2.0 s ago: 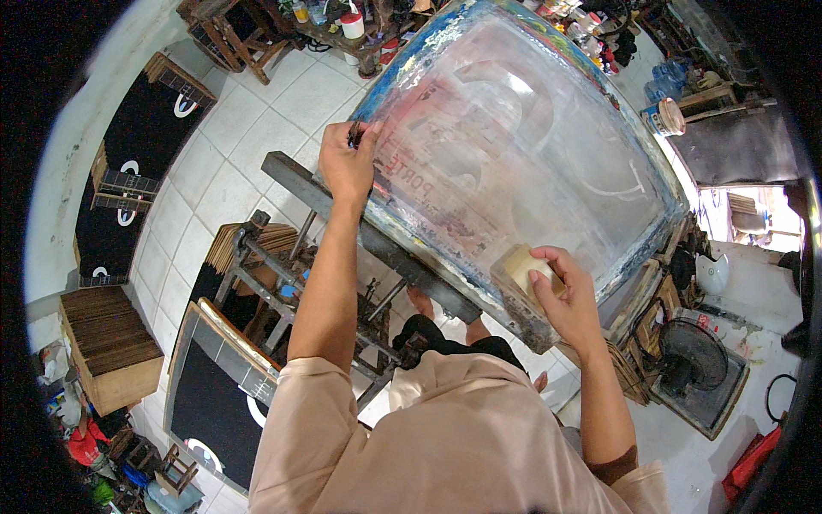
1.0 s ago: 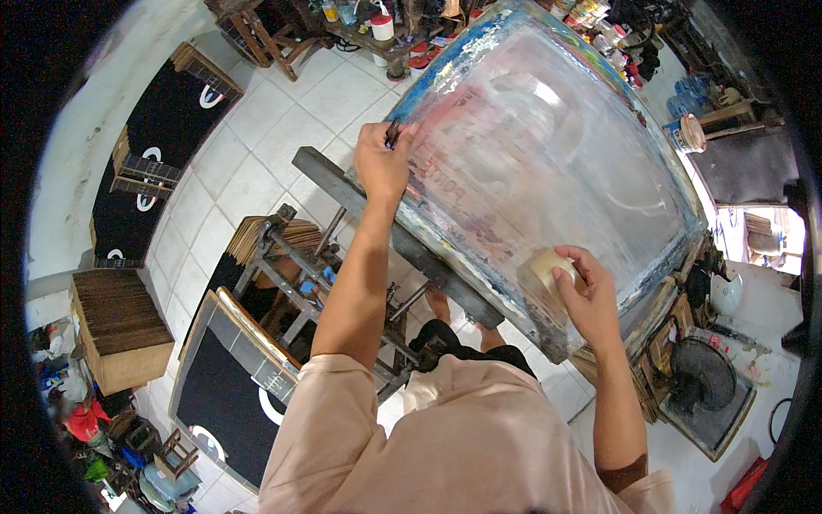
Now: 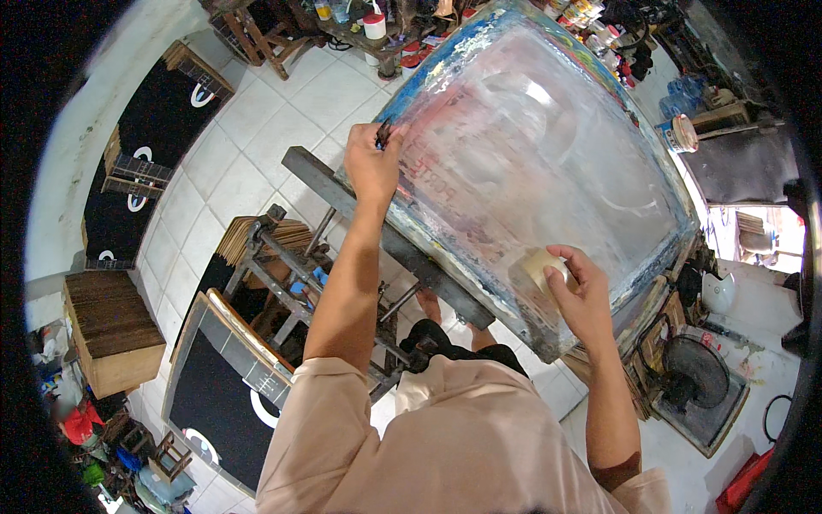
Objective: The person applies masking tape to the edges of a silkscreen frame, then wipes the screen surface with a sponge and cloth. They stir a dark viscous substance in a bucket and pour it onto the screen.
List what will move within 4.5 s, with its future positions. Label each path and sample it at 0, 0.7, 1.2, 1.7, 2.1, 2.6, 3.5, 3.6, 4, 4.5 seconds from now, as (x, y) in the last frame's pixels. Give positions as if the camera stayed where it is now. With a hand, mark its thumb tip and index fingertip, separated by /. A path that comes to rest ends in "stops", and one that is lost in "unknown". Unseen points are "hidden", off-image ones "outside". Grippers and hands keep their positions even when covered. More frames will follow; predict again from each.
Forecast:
small thread snips: (383, 135) (380, 136) (385, 135) (385, 134) (384, 134) (384, 134) (384, 137) (395, 156) (428, 196) (495, 268)
left hand: (405, 130)/(389, 131) (403, 130)/(388, 131) (405, 130)/(389, 132) (404, 132)/(388, 131) (404, 130)/(388, 132) (405, 129)/(386, 131) (392, 144)/(380, 122) (391, 161)/(393, 126) (410, 199)/(445, 151) (483, 259)/(511, 222)

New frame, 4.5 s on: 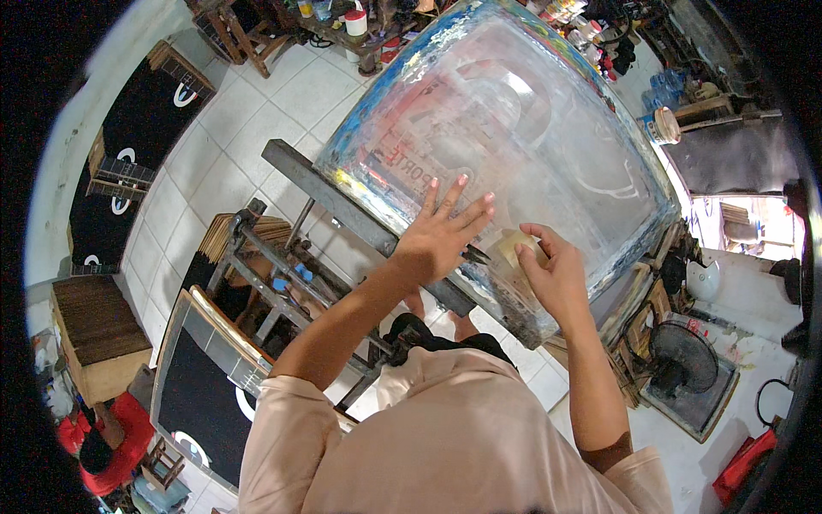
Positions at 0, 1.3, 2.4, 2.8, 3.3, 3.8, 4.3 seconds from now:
roll of tape: (516, 251) (531, 284) (561, 311) (572, 347) (573, 356) (577, 375) (586, 360)
small thread snips: (474, 254) (466, 279) (476, 277) (504, 261) (478, 241) (372, 159) (419, 250)
left hand: (461, 246)/(489, 209) (472, 282)/(469, 288) (475, 286)/(471, 265) (493, 266)/(508, 222) (478, 245)/(492, 207) (377, 155)/(379, 121) (415, 233)/(402, 209)
right hand: (521, 249)/(525, 230) (534, 256)/(540, 255) (564, 288)/(570, 289) (575, 322)/(577, 324) (579, 336)/(580, 338) (581, 355)/(581, 354) (596, 343)/(594, 341)

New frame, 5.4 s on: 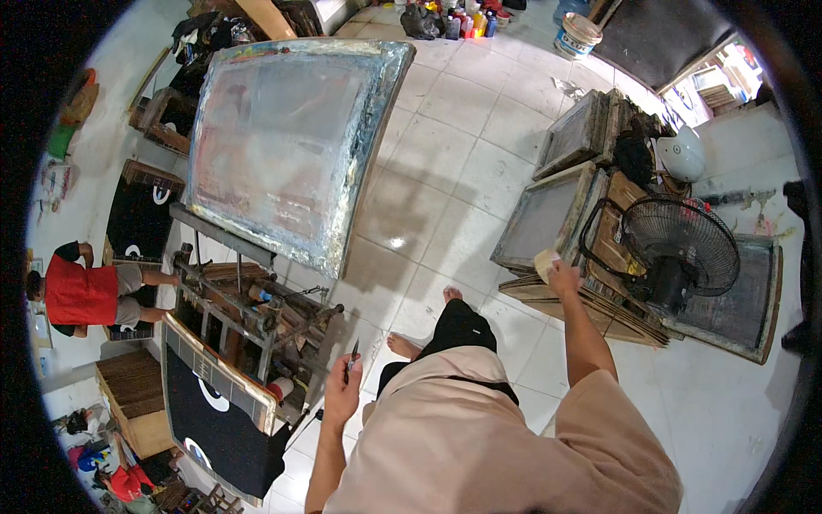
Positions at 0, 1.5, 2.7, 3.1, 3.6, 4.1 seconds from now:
silkscreen frame: (285, 149) (285, 149) (265, 120) (184, 167) (162, 356) (222, 423)
left hand: (359, 363)/(357, 357) (428, 364)/(415, 357) (375, 462)/(380, 458) (262, 437)/(259, 427) outside/(210, 499) (265, 472)/(276, 461)
right hand: (550, 274)/(554, 265) (561, 272)/(566, 272) (386, 73)/(385, 79) (331, 124)/(340, 84) (276, 403)/(252, 400) (307, 468)/(277, 450)

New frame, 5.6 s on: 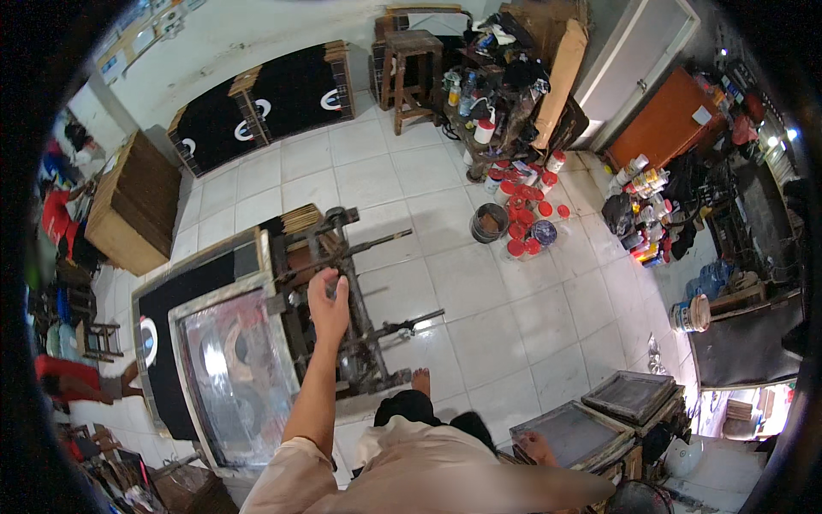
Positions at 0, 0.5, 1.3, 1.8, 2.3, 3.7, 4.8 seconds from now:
silkscreen frame: (238, 375) (238, 375) hidden hidden hidden (243, 384) (267, 370)
orange sponge: (488, 224) (488, 224) (489, 228) (490, 231) (496, 227) (571, 287) (457, 427)
left hand: (341, 280)/(332, 273) (323, 223)/(310, 228) (251, 243)/(248, 261) (256, 253)/(252, 268) (280, 238)/(276, 254) (291, 430)/(277, 429) (221, 443)/(232, 445)
right hand: (518, 438)/(522, 438) (521, 314)/(528, 315) (481, 243)/(486, 243) (492, 225)/(490, 228) (495, 229)/(494, 230) (582, 278)/(570, 273) (482, 419)/(477, 402)

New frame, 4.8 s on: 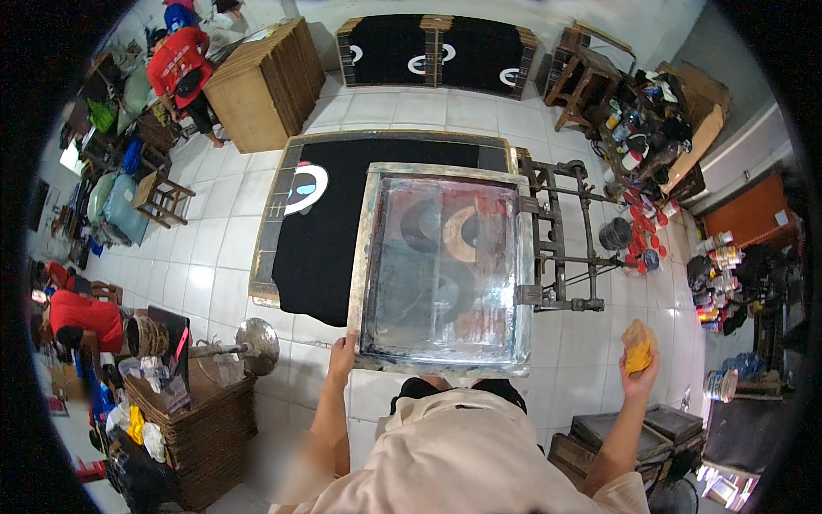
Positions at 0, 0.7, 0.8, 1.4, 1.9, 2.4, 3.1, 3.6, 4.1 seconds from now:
silkscreen frame: (443, 270) (443, 263) (443, 260) (432, 259) (433, 259) (430, 259) (430, 260) (435, 258) (438, 260)
orange sponge: (638, 348) (574, 288) (549, 259) (492, 235) (480, 209) (500, 214) (513, 197) (496, 204) (488, 247)
left hand: (352, 330)/(354, 339) (339, 341)/(338, 353) (335, 342)/(333, 356) (318, 347)/(320, 366) (319, 351)/(322, 370) (319, 354)/(318, 365) (322, 353)/(318, 362) (331, 350)/(322, 353) (338, 349)/(331, 351)
right hand: (653, 346)/(644, 337) (581, 289)/(583, 272) (549, 267)/(558, 241) (467, 280)/(459, 257) (460, 231)/(451, 213) (482, 232)/(479, 209) (491, 215)/(490, 198) (476, 219)/(478, 205) (483, 273)/(479, 257)

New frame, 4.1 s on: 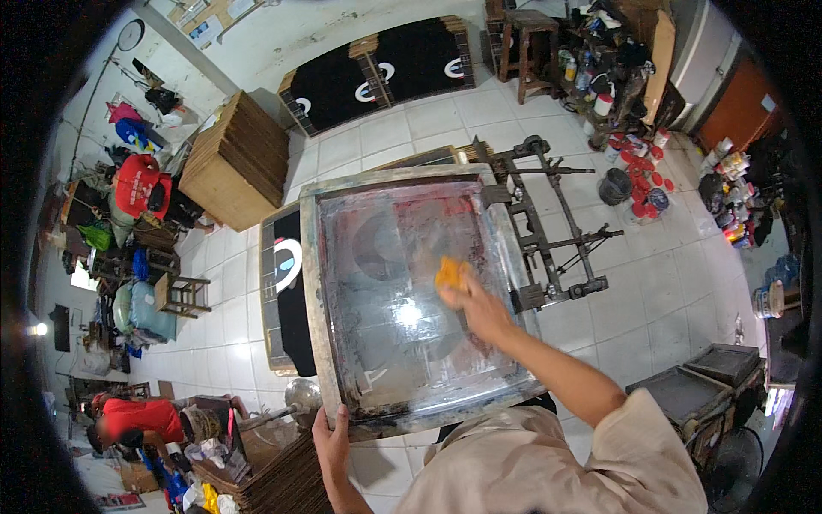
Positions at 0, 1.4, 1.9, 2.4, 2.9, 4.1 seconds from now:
silkscreen frame: (414, 298) (417, 296) (393, 329) (452, 262) (411, 282) (452, 252)
orange sponge: (450, 275) (640, 204) hidden hidden hidden hidden
stained white cloth: (212, 452) (212, 452) (212, 452) (212, 452) (212, 452) (187, 491)
left hand: (341, 407)/(340, 407) (324, 414)/(319, 409) (392, 502)/(332, 421) (420, 468)/(378, 396) (272, 472)/(275, 472) (210, 498)/(206, 491)
right hand: (461, 297)/(454, 281) (592, 392)/(595, 392) (544, 395)/(585, 364) (526, 353)/(527, 338) (469, 366)/(477, 347) (518, 388)/(517, 360)

